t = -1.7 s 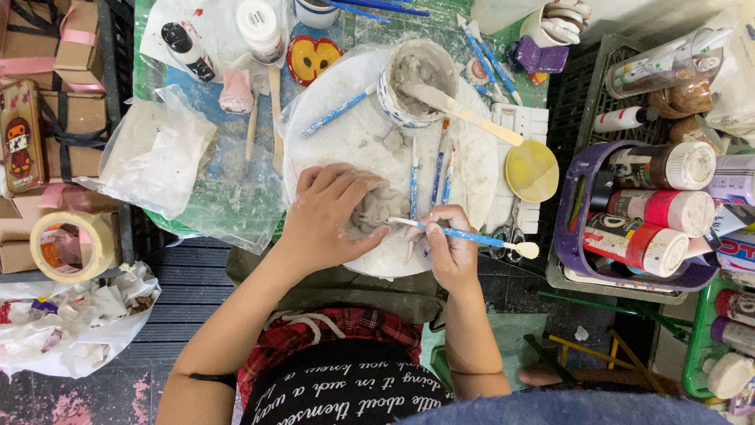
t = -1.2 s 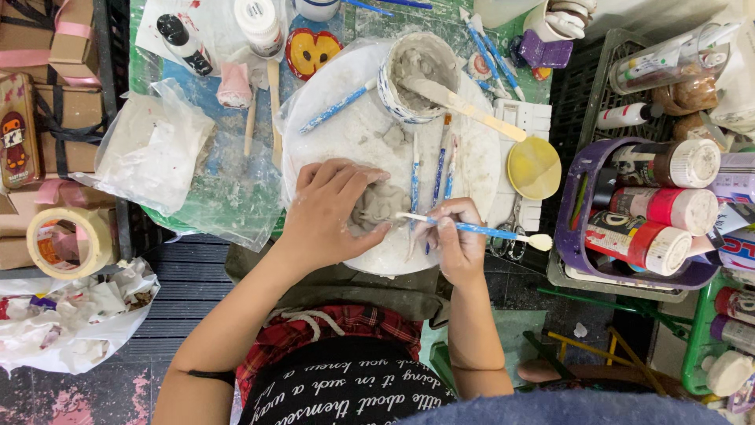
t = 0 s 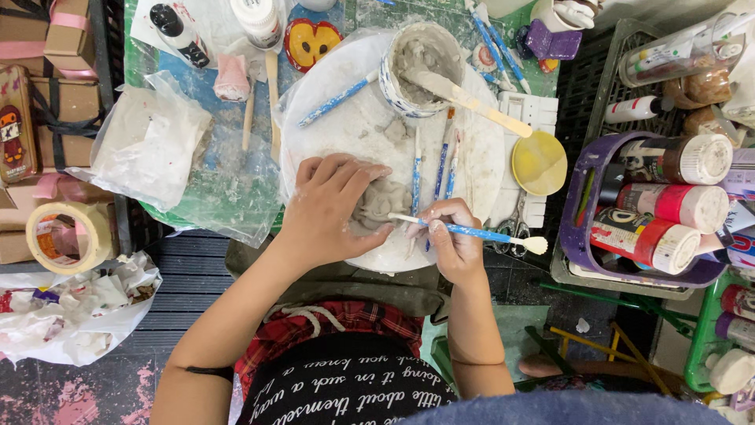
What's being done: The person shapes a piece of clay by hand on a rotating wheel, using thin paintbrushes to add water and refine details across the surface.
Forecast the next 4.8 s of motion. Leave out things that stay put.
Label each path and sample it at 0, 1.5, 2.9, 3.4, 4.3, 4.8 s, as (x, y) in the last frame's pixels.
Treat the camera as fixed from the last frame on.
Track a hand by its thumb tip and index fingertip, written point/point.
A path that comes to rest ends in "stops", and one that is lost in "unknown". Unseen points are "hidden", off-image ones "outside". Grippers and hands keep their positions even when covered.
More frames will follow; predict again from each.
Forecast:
blue sculpting tool with white paddle tip: (468, 231) (479, 231) (462, 232) (479, 235) (468, 251) (428, 231)
left hand: (389, 228)/(383, 169) (381, 230)/(382, 175) (375, 223)/(378, 173) (363, 215)/(366, 205) (322, 193)/(313, 175) (376, 249)/(365, 183)
right hand: (434, 221)/(431, 217) (450, 216)/(443, 217) (426, 216)/(424, 212) (445, 215)/(444, 210) (455, 204)/(471, 212) (391, 234)/(420, 212)

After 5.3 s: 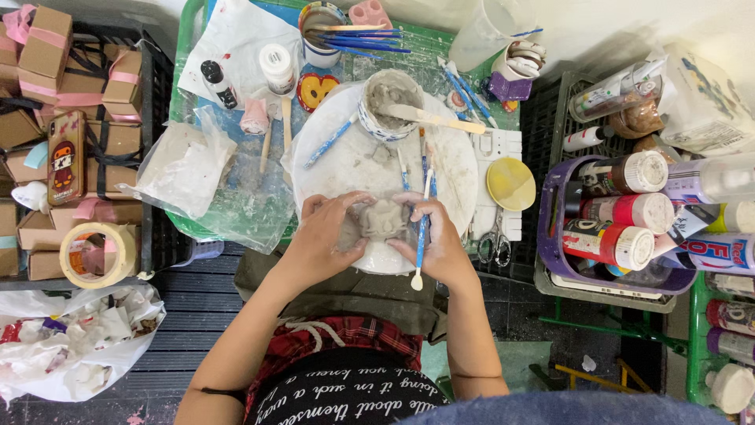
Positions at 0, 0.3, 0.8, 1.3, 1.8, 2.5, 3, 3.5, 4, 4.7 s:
blue sculpting tool with white paddle tip: (422, 234) (424, 235) (419, 229) (417, 226) (420, 242) (480, 227) (459, 229) (454, 224) (450, 244) (443, 226)
gray sculpted clay piece: (380, 220) (380, 218) (379, 219) (377, 216) (378, 216) (379, 213) (381, 212) (372, 205) stops
left hand: (364, 245)/(364, 195) (362, 244)/(366, 190) (362, 245)/(369, 186) (362, 245)/(365, 180) (361, 246)/(364, 181) (375, 249)/(370, 181) (380, 242)/(378, 198) (385, 261)/(374, 233) stops
right hand: (388, 245)/(414, 216) (389, 240)/(416, 217) (388, 239)/(409, 211) (389, 236)/(407, 208) (394, 239)/(415, 235) (456, 214)/(441, 209) (430, 224)/(426, 223) (425, 219)/(422, 218) (419, 233)/(416, 232) (410, 225)/(405, 223)

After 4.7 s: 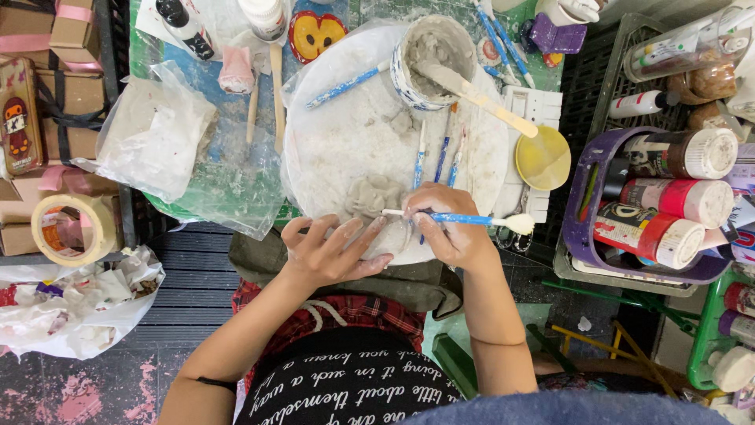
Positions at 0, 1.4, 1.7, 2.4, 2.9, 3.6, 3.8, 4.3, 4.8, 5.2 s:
blue sculpting tool with white paddle tip: (457, 218) (464, 183) (463, 184) (462, 185) (443, 212) (442, 218) (451, 216) (465, 201) (470, 196) (514, 201)
left hand: (390, 252)/(377, 218) (394, 253)/(376, 211) (394, 255)/(377, 210) (355, 241)/(345, 220) (364, 232)/(360, 210) (375, 240)/(364, 209) (373, 239)/(363, 209) (378, 246)/(365, 208) (358, 226)/(347, 198) (378, 228)/(368, 175)
right hand: (416, 215)/(411, 212) (433, 178)/(420, 182) (431, 180)/(421, 182) (431, 179)/(422, 184) (404, 199)/(400, 198) (405, 203)/(399, 204) (415, 202)/(408, 202) (434, 191)/(426, 187) (437, 185)/(430, 183) (486, 192)/(472, 197)

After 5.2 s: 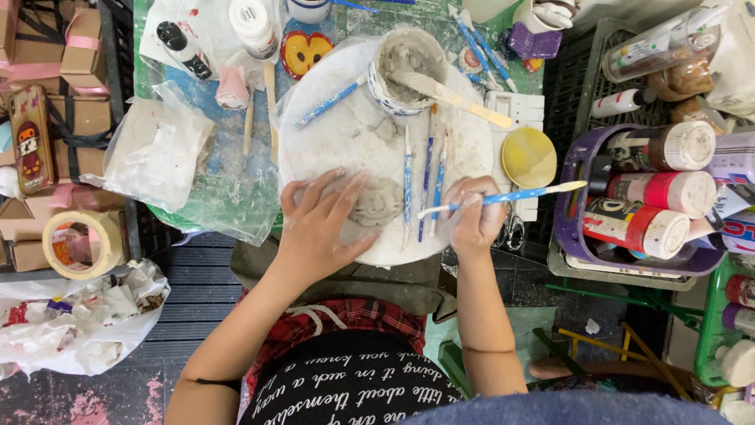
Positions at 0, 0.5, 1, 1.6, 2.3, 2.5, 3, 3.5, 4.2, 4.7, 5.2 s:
blue sculpting tool with white paddle tip: (501, 198) (465, 218) (471, 204) (464, 212) (466, 213) (481, 207) (466, 179) (420, 167) (420, 167) (420, 167) (432, 162)
left hand: (373, 230)/(361, 179) (380, 225)/(363, 169) (383, 224)/(368, 181) (384, 220)/(369, 175) (384, 219)/(368, 176) (384, 219)/(367, 175) (384, 215)/(367, 166) (374, 225)/(371, 186) (376, 226)/(369, 187) (377, 226)/(369, 187) (384, 221)/(366, 178)
right hand: (475, 192)/(463, 197) (429, 207)/(428, 207) (439, 202)/(436, 199) (425, 208)/(432, 200) (424, 213)/(430, 205) (443, 203)/(448, 197) (439, 190)/(436, 185) (420, 200)/(417, 193) (406, 234)/(393, 218) (404, 221)/(397, 212) (420, 215)/(434, 204)

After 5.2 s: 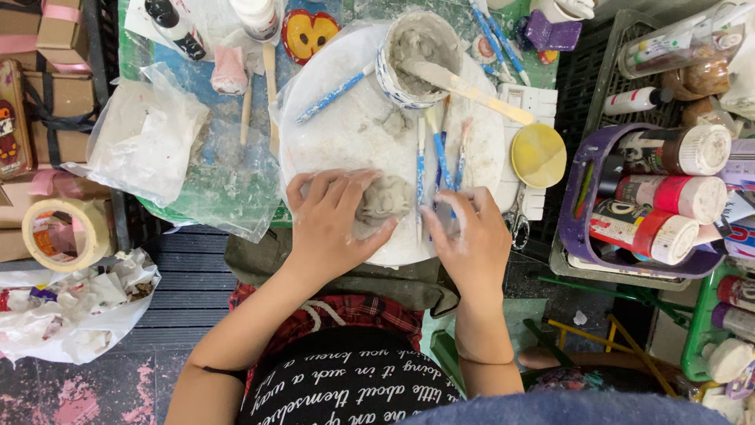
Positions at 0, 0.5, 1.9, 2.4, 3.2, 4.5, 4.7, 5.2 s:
blue sculpting tool with white paddle tip: (441, 157) (448, 155) (423, 153) stops
thin dark blue paintbrush: (440, 169) (440, 169) (430, 193) (502, 199) (491, 194) (486, 185) stops
left hand: (390, 219)/(372, 174) (390, 214)/(370, 160) (378, 222)/(365, 167) (379, 217)/(366, 164) (382, 216)/(370, 166) (384, 209)/(367, 159) stops
right hand: (426, 212)/(441, 200) (447, 212)/(434, 194) (435, 210)/(436, 210) (534, 197)/(532, 190) (495, 186)/(498, 173) (511, 175)/(509, 167) stops

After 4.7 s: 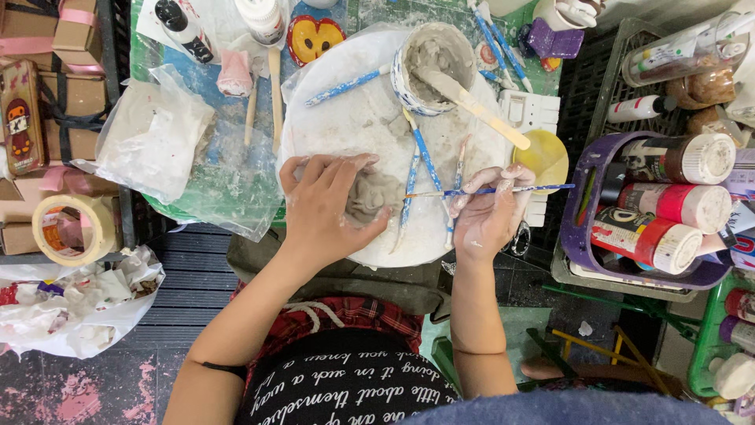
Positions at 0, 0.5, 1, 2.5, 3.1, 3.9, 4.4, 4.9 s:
thin dark blue paintbrush: (486, 191) (483, 192) (480, 198) (446, 233) (491, 225) (476, 226) (475, 219) (472, 187)
left hand: (385, 210)/(368, 162) (380, 212)/(368, 158) (380, 222)/(370, 158) (363, 220)/(350, 167) (366, 218)/(351, 169) stops
right hand: (510, 180)/(508, 172) (508, 182)/(506, 174) (504, 187)/(501, 182) (436, 232)/(449, 221) (486, 220)/(500, 207) (473, 219)/(483, 210) (472, 211)/(483, 202) (472, 177)/(478, 166)

